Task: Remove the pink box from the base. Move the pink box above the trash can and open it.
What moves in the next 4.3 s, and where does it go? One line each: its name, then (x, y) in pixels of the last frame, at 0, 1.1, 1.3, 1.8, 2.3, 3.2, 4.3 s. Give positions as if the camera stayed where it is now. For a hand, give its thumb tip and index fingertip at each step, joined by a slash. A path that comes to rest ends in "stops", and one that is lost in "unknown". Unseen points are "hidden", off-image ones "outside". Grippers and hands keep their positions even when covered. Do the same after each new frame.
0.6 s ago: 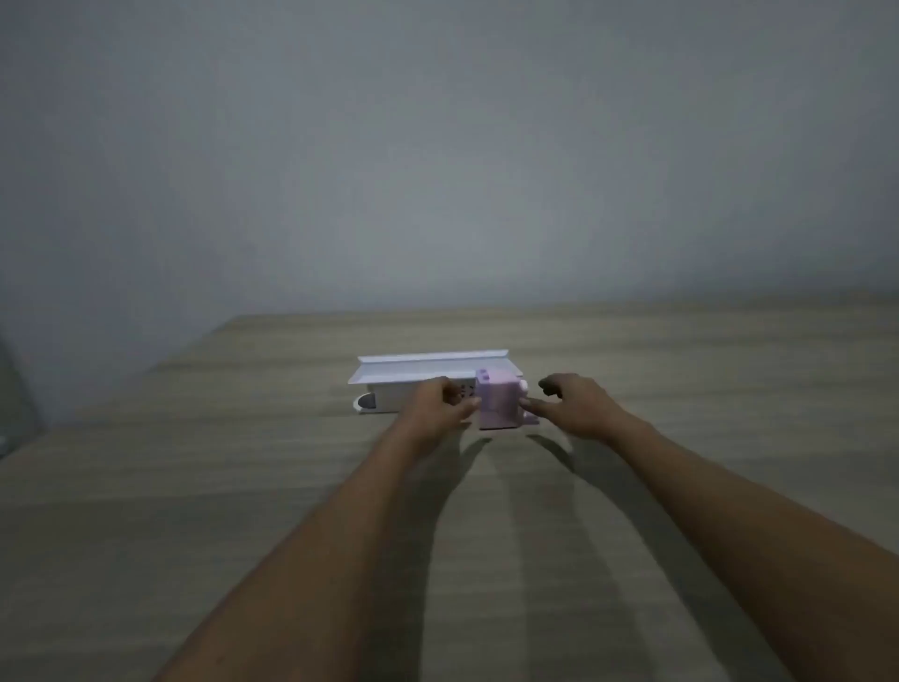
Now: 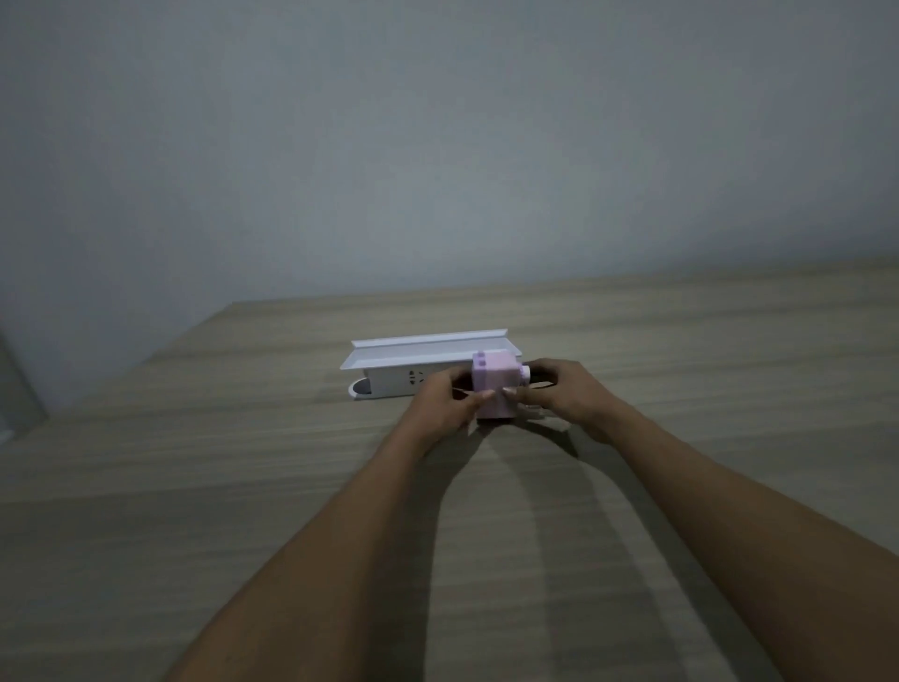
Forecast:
pink pencil sharpener base: (496, 384) (512, 591) (511, 589) (512, 600) (517, 609) outside outside
small pink drawer box: hidden hidden hidden (461, 596) (373, 566) outside hidden
left hand: (488, 395)/(484, 376) (493, 632)/(469, 556) (484, 638)/(460, 552) (469, 636)/(448, 553) (342, 615)/(330, 534) outside/(851, 493) unknown
right hand: (512, 399)/(512, 379) (535, 603)/(522, 519) (537, 603)/(524, 521) (536, 601)/(527, 518) (540, 623)/(550, 489) outside unknown

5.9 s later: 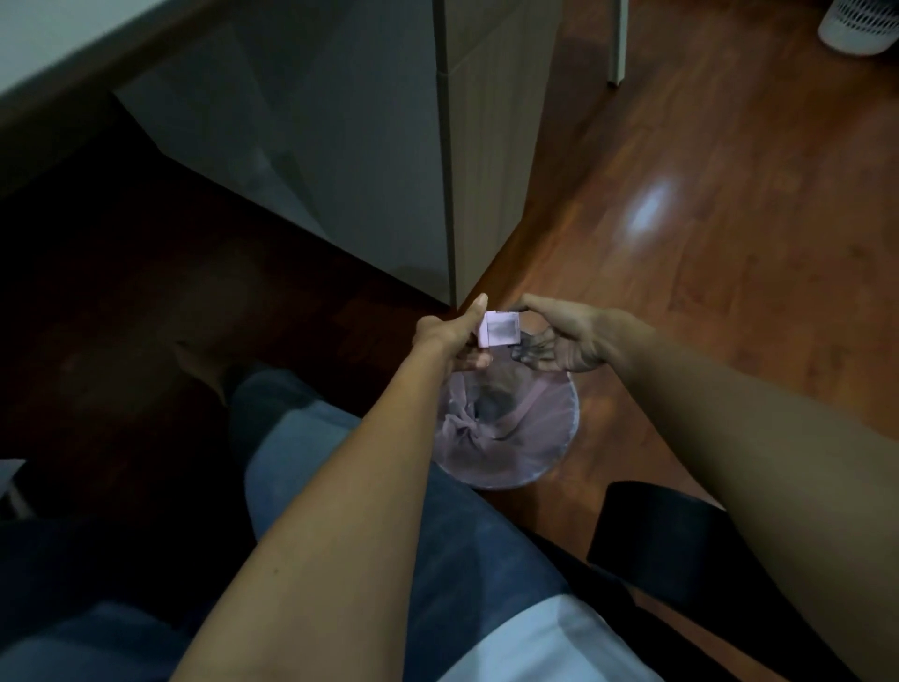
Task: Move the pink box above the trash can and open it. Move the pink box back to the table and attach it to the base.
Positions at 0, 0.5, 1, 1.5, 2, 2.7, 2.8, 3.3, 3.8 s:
small pink drawer box: (500, 328) (481, 307) (434, 243) outside outside hidden hidden outside outside
left hand: (489, 295)/(465, 328) (472, 317)/(459, 310) (423, 282)/(413, 239) (349, 6)/outside unknown

